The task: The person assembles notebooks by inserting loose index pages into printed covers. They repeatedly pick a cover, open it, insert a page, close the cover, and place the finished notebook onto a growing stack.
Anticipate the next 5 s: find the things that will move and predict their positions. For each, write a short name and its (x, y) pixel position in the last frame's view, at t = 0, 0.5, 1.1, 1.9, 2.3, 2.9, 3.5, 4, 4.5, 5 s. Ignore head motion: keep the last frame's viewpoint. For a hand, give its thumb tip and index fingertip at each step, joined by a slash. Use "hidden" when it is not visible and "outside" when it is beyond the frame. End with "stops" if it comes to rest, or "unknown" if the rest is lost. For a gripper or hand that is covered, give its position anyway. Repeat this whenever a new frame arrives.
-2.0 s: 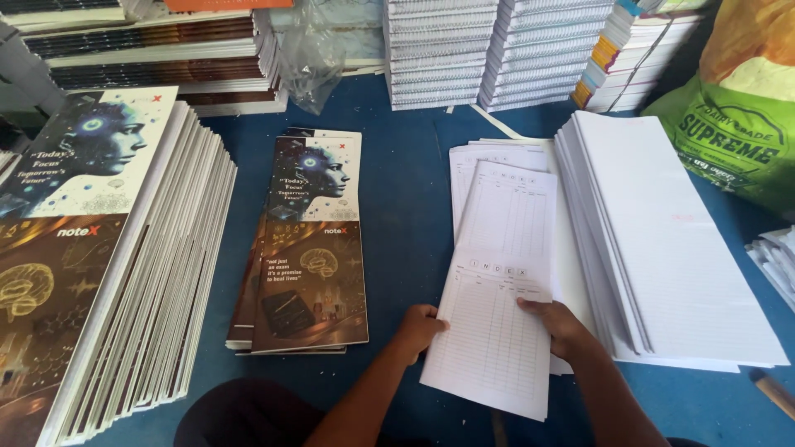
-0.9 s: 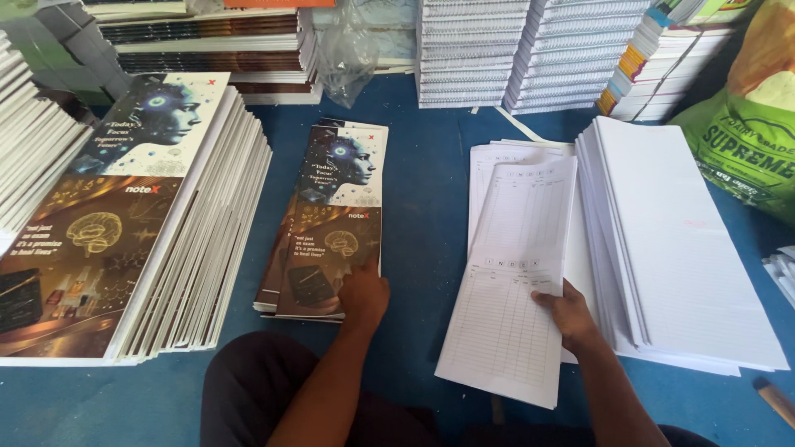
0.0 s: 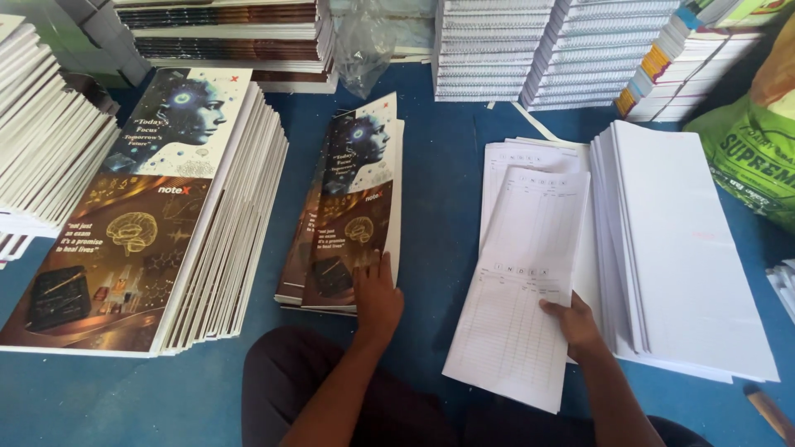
folded index page bundle: (524, 281) (525, 269) (577, 231) (547, 229) (560, 118) (549, 78) hidden hidden hidden hidden
printed noteX notebook cover: (354, 201) (423, 201) (441, 215) (490, 225) (522, 229) (512, 228) (516, 217) (516, 215) (512, 214) (507, 218)
left hand: (396, 290)/(385, 252) (444, 289)/(418, 246) (476, 306)/(467, 272) (498, 333)/(508, 293) (571, 364)/(560, 324) (468, 214)/(457, 193) (465, 204)/(453, 183) (465, 202)/(453, 181) (463, 205)/(455, 184) (463, 209)/(455, 189)
right hand: (543, 304)/(549, 288) (547, 292)/(553, 279) (600, 259)/(606, 243) (531, 269)/(533, 255) (545, 268)/(543, 259) (544, 269)/(539, 263) (549, 272)/(543, 265) (549, 275)/(545, 268) (544, 278)/(539, 271) (545, 274)/(545, 256)

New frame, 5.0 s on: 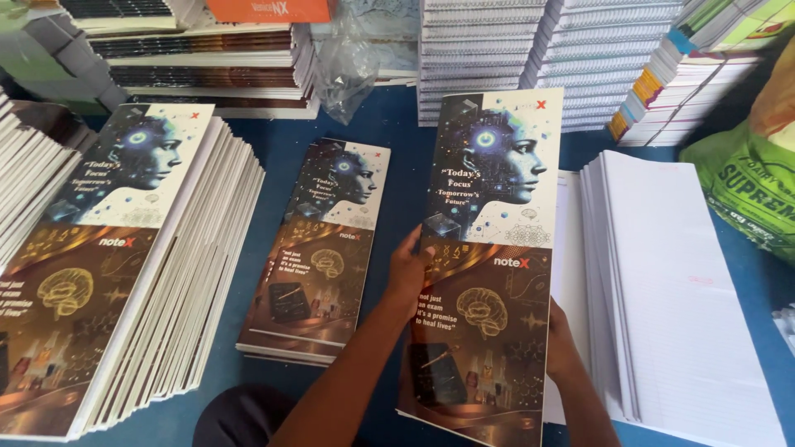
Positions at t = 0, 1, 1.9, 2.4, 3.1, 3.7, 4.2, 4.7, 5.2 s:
printed noteX notebook cover: (484, 251) (477, 285) (393, 226) (204, 189) (139, 228) (139, 233) (135, 236) (131, 231) (119, 217)
left hand: (433, 248)/(426, 224) (434, 305)/(439, 296) (316, 266)/(328, 229) (71, 251)/(83, 222) (7, 293)/(16, 267) (16, 296)/(22, 283) (16, 312)/(11, 257) (36, 277)/(28, 253) (165, 199)/(163, 170)
right hand: (523, 314)/(524, 293) (510, 313)/(507, 307) (411, 273)/(410, 258) (204, 247)/(209, 222) (129, 280)/(144, 252) (109, 288)/(140, 267) (111, 293)/(170, 249) (198, 267)/(209, 221) (461, 330)/(466, 298)

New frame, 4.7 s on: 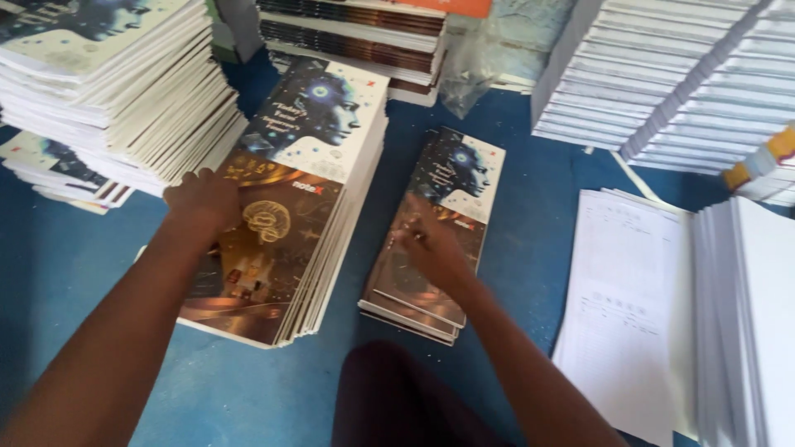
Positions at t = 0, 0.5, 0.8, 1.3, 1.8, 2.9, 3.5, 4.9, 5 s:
printed noteX notebook cover: (280, 186) (376, 196) stops
folded index sheet: (621, 304) (621, 304) (621, 304) (621, 304) (621, 304) (648, 322) (595, 307) (574, 299) (572, 300)
left hand: (238, 212)/(229, 188) (391, 166)/(394, 140) (506, 233)/(514, 205) (580, 361)/(588, 334) (595, 403)/(601, 374) (604, 368)/(592, 352) (555, 303)/(547, 294) (496, 299)/(482, 272) (495, 295)/(483, 270)
right hand: (396, 235)/(408, 194) (613, 348)/(620, 318) (654, 393)/(676, 367) (636, 414)/(693, 409) (630, 415)/(697, 418) (629, 407)/(659, 368) (603, 396)/(623, 361) (605, 408)/(622, 379) (611, 405)/(626, 379)

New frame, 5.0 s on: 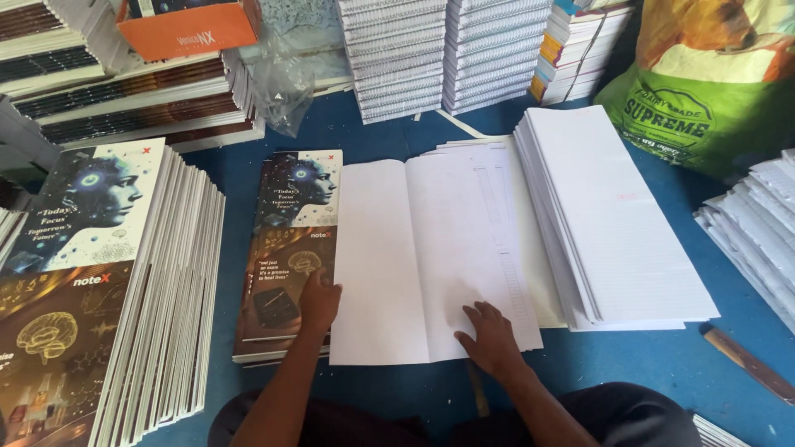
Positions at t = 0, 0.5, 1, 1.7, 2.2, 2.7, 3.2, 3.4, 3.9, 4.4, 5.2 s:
folded index sheet: (420, 257) (419, 255) (419, 255) (419, 255) (419, 255) (419, 255) (419, 255) (419, 255) (403, 258) (394, 253) (453, 222)
folded bundle of ruled pages: (611, 209) (611, 209) (611, 209) (607, 208) (597, 213) (567, 221) (553, 228) (539, 221) (479, 231) (463, 237) (491, 300)
left hand: (339, 286)/(324, 269) (410, 263)/(405, 246) (467, 268)/(463, 256) (540, 236)/(551, 251) (561, 269)/(549, 255) (527, 270)/(520, 256) (496, 278)/(489, 265) (447, 270)/(446, 265) (357, 297)/(321, 282) (361, 272)/(357, 253) (480, 258)/(483, 236)
right hand: (459, 333)/(468, 305) (561, 270)/(571, 247) (584, 292)/(600, 265) (550, 265)/(572, 257) (596, 266)/(618, 252) (612, 243)/(608, 257) (580, 244)/(589, 232) (566, 232)/(567, 217) (507, 250)/(509, 236) (491, 254)/(493, 237) (487, 252)/(485, 237)

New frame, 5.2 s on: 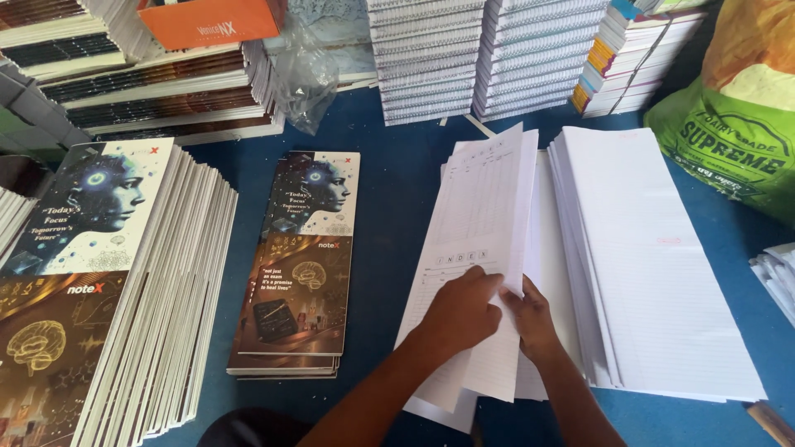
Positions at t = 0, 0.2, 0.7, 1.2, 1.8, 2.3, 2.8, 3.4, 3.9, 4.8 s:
folded index sheet: (466, 258) (471, 262) (464, 261) (459, 254) (458, 245) (458, 242) (456, 245) (446, 250) (502, 238) (469, 262)
folded bundle of ruled pages: (503, 335) (498, 360) hidden hidden hidden hidden hidden hidden hidden hidden
left hand: (491, 307)/(498, 280) (507, 314)/(505, 296) (417, 228)/(399, 209) (412, 222)/(407, 201) (410, 214)/(404, 193) (410, 210)/(406, 190) (412, 218)/(417, 219) (420, 226)/(422, 223) (458, 232)/(463, 228) (432, 246)/(434, 244)
right hand: (503, 290)/(502, 271) (507, 294)/(502, 270) (517, 276)/(503, 264) (506, 282)/(496, 268) (497, 288)/(491, 269) (495, 297)/(493, 269) (510, 286)/(492, 273) (476, 297)/(480, 287) (537, 279)/(498, 279) (481, 298)/(487, 290)

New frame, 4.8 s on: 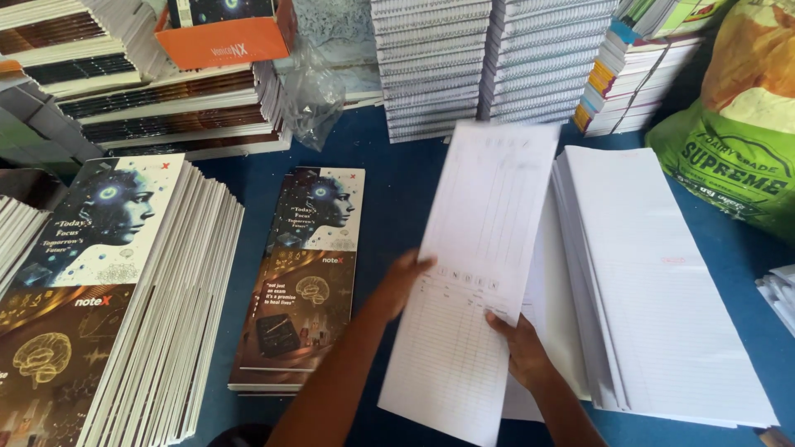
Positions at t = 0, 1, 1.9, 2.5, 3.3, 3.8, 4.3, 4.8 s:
folded index sheet: (472, 278) (474, 304) (474, 303) (477, 305) (483, 299) (519, 288) (507, 284) (497, 283)
printed noteX notebook cover: (309, 258) (309, 258) (308, 262) (308, 261) (342, 250) (405, 268) (406, 271) (431, 271)
left hand: (435, 262)/(437, 260) (438, 337)/(438, 328) (356, 320)/(328, 303) (349, 325)/(339, 301) (370, 333)/(332, 284) (435, 346)/(401, 295) (440, 344)/(425, 301) (464, 337)/(456, 304)
right hand: (485, 314)/(491, 306) (493, 328)/(500, 322) (494, 328)/(501, 321) (494, 329)/(500, 319) (503, 323)/(512, 311) (542, 316)/(545, 306) (526, 311)/(530, 296) (497, 309)/(497, 300)

